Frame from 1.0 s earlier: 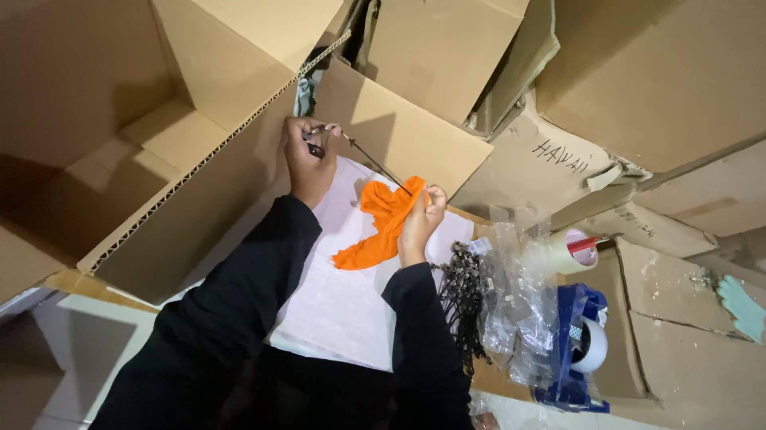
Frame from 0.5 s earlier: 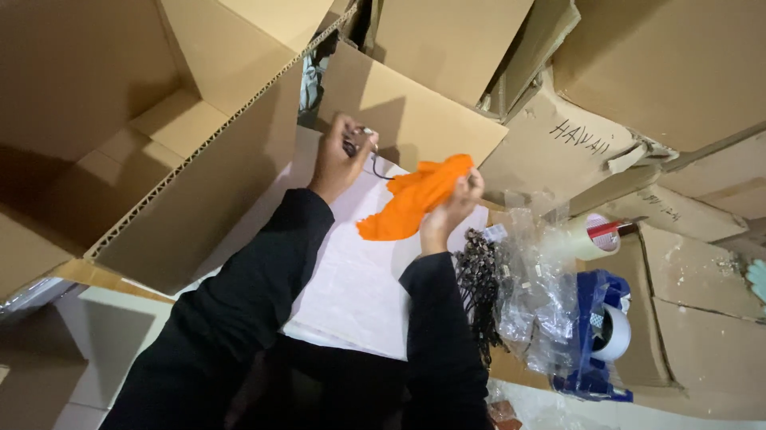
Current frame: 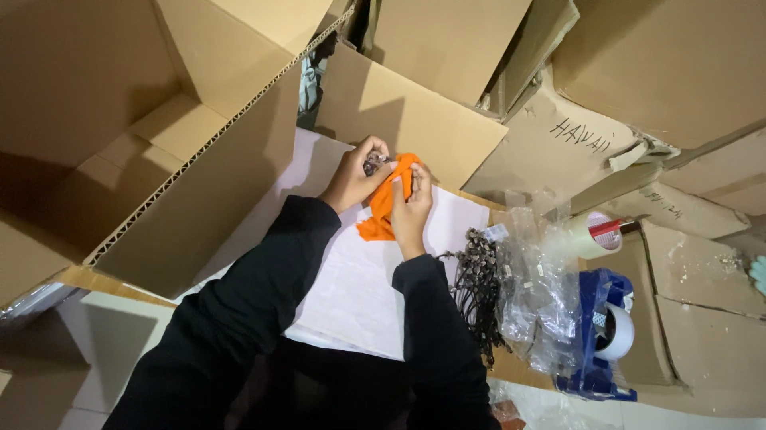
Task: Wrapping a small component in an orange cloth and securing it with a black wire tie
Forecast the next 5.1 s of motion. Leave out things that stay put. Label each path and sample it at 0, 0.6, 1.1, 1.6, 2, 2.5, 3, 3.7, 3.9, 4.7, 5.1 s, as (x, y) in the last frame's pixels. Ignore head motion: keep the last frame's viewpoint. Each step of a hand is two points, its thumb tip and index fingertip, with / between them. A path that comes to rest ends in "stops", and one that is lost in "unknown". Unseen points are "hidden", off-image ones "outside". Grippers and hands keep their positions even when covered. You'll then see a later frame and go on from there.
left hand: (394, 165)/(386, 154) (387, 160)/(390, 158) (386, 162)/(392, 160) (386, 160)/(393, 158) (392, 166)/(398, 165) (395, 172)/(398, 161) (392, 174)/(394, 164) (395, 175)/(401, 168) (394, 171)/(400, 167) (390, 166)/(392, 159) (393, 176)/(393, 159)

